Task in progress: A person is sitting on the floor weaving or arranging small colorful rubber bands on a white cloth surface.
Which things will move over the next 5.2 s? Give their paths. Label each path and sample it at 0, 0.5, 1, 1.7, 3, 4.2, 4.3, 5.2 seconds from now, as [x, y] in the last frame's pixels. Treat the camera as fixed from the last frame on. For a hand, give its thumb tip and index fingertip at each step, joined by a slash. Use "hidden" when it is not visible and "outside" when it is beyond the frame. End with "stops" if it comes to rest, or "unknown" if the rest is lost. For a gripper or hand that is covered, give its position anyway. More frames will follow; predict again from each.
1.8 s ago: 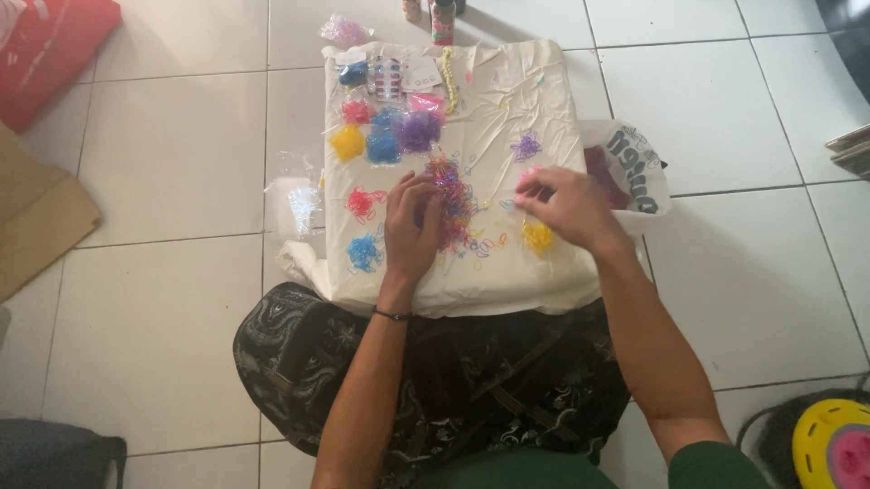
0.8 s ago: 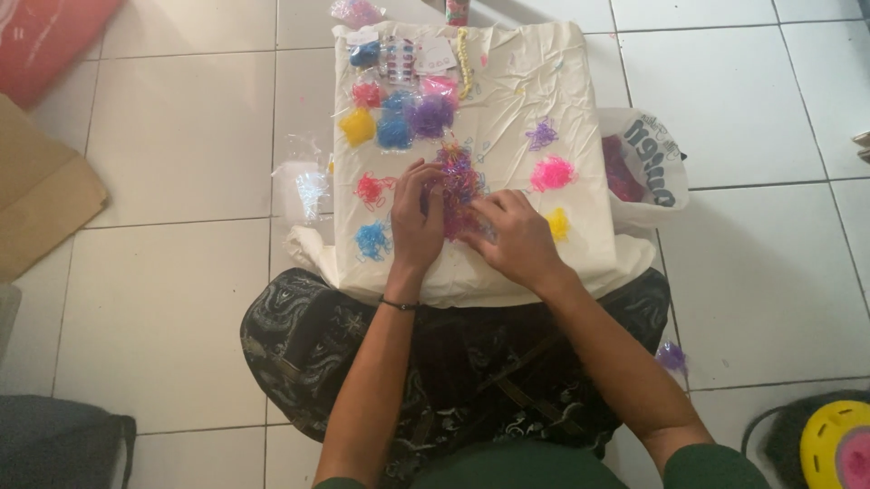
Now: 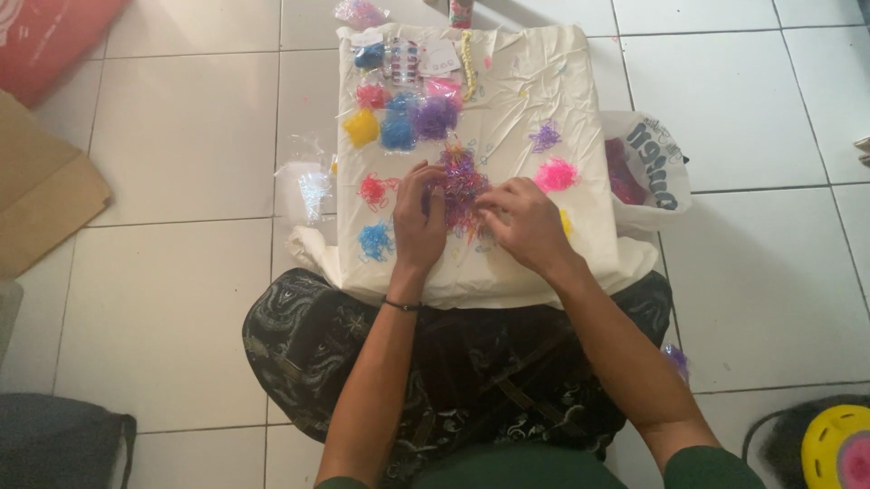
left hand: [437, 187]/[447, 173] [438, 189]/[447, 174] [437, 189]/[445, 174] [437, 188]/[446, 175] [429, 187]/[436, 167] [461, 188]/[457, 181] [458, 186]/[457, 182] [454, 185]/[456, 183]
right hand: [482, 213]/[480, 201] [495, 211]/[495, 193] [489, 235]/[481, 219] [491, 210]/[491, 205] [469, 199]/[468, 193] [465, 192]/[462, 186] stops

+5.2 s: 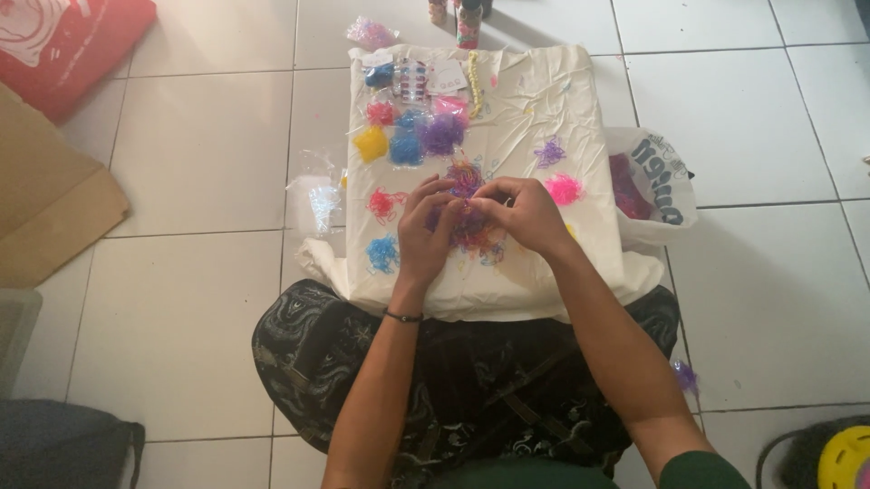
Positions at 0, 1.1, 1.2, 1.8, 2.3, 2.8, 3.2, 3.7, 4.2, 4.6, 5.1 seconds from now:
left hand: [460, 201]/[462, 200] [452, 198]/[460, 196] [450, 196]/[459, 195] [447, 197]/[456, 195] [446, 196]/[457, 195] [457, 200]/[460, 196] [478, 213]/[474, 207] [462, 203]/[461, 199] [381, 194]/[373, 194] [463, 233]/[457, 227] [492, 233]/[486, 231]
right hand: [476, 207]/[473, 202] [494, 202]/[488, 203] [518, 198]/[512, 197] [588, 182]/[588, 178] [571, 204]/[577, 199] [564, 207]/[566, 203] [481, 218]/[482, 215] [504, 210]/[499, 202] [513, 236]/[508, 229] stops

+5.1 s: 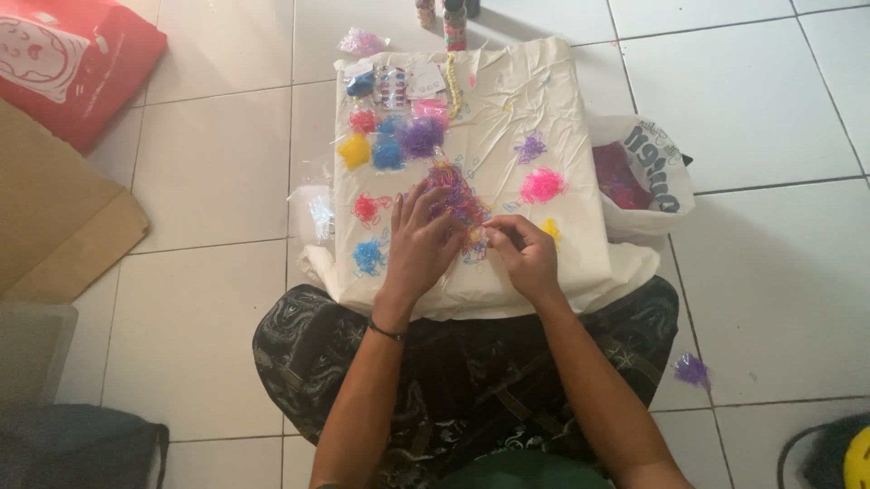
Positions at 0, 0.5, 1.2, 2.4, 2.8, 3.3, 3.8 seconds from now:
pile of mixed-color rubber bands: [454, 204] [454, 204] [454, 204] [454, 204] [447, 210] [443, 213] [433, 218]
left hand: [468, 232]/[463, 230] [472, 229]/[469, 227] [480, 234]/[475, 225] [376, 195]/[345, 170] [452, 222]/[430, 190] [434, 213]/[422, 189] [454, 251]/[411, 222]

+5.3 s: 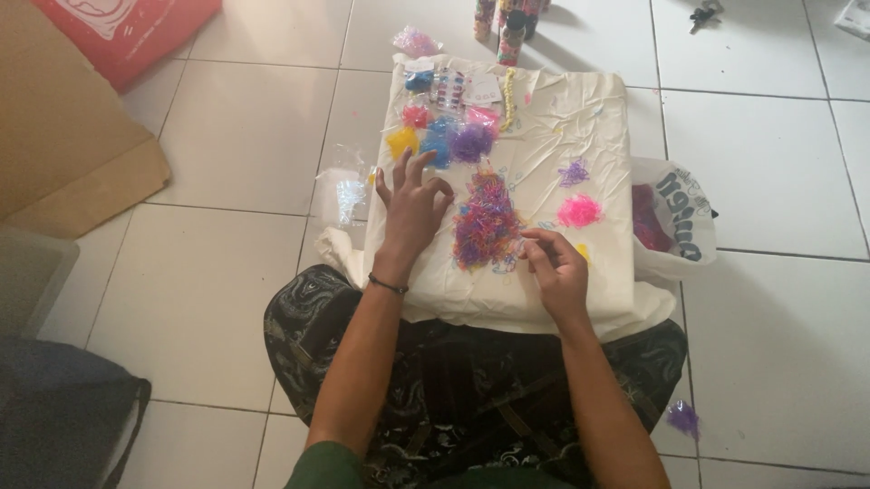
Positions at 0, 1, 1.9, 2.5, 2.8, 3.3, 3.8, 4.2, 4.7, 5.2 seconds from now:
pile of mixed-color rubber bands: [485, 223] [485, 223] [485, 223] [466, 204] [469, 219] [472, 223] stops
left hand: [449, 197]/[450, 197] [555, 168]/[554, 162] [427, 201]/[442, 199] [424, 211]/[442, 226] [414, 211]/[443, 225] [452, 267]/[441, 264] [396, 249]/[392, 248] [453, 269]/[454, 263] [484, 275]/[481, 269] [484, 267]/[483, 265]
right hand: [531, 245]/[524, 235] [531, 244]/[524, 234] [517, 245]/[511, 240] [457, 247]/[448, 231] [492, 223]/[484, 210] [483, 240]/[489, 202] [493, 235]/[503, 201] [504, 228]/[509, 200] stops

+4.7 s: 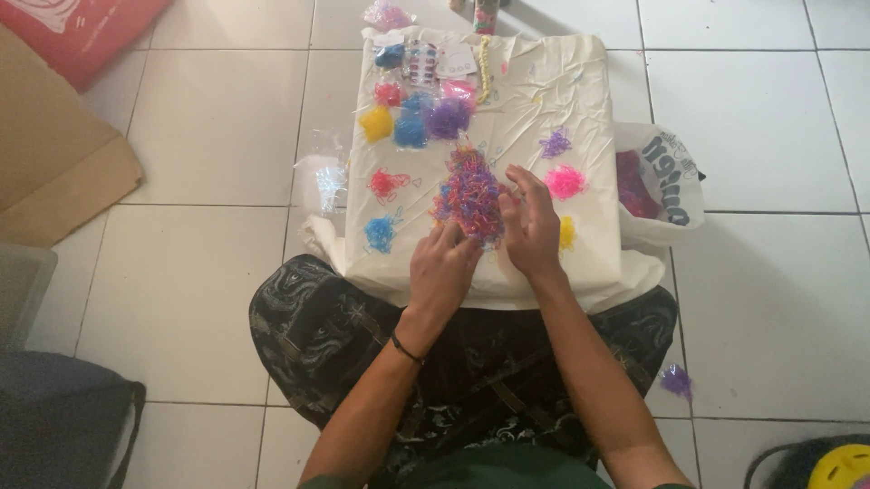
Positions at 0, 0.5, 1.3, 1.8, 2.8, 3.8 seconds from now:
left hand: [479, 250]/[475, 245] [479, 243]/[477, 240] [388, 216]/[386, 213] [420, 236]/[418, 227] [472, 243]/[471, 241] [439, 223]/[441, 213]

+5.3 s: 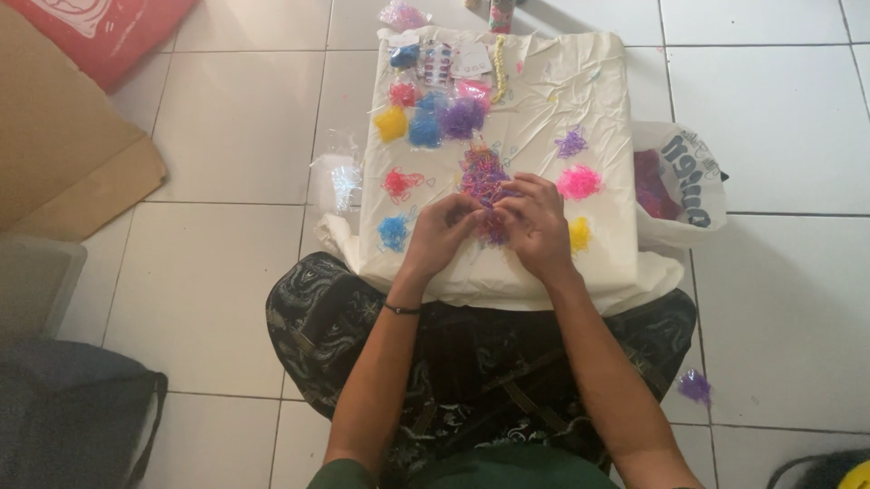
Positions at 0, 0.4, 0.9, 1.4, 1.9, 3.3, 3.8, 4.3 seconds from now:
left hand: [483, 216]/[481, 210] [485, 218]/[481, 210] [480, 218]/[479, 212] [480, 221]/[478, 211] [482, 223]/[480, 213] [483, 223]/[481, 213] [477, 221]/[478, 214] [430, 204]/[431, 199]
right hand: [493, 209]/[493, 204] [488, 213]/[487, 202] [495, 211]/[496, 202] [489, 218]/[491, 216] [481, 221]/[484, 215] [485, 223]/[486, 219] stops

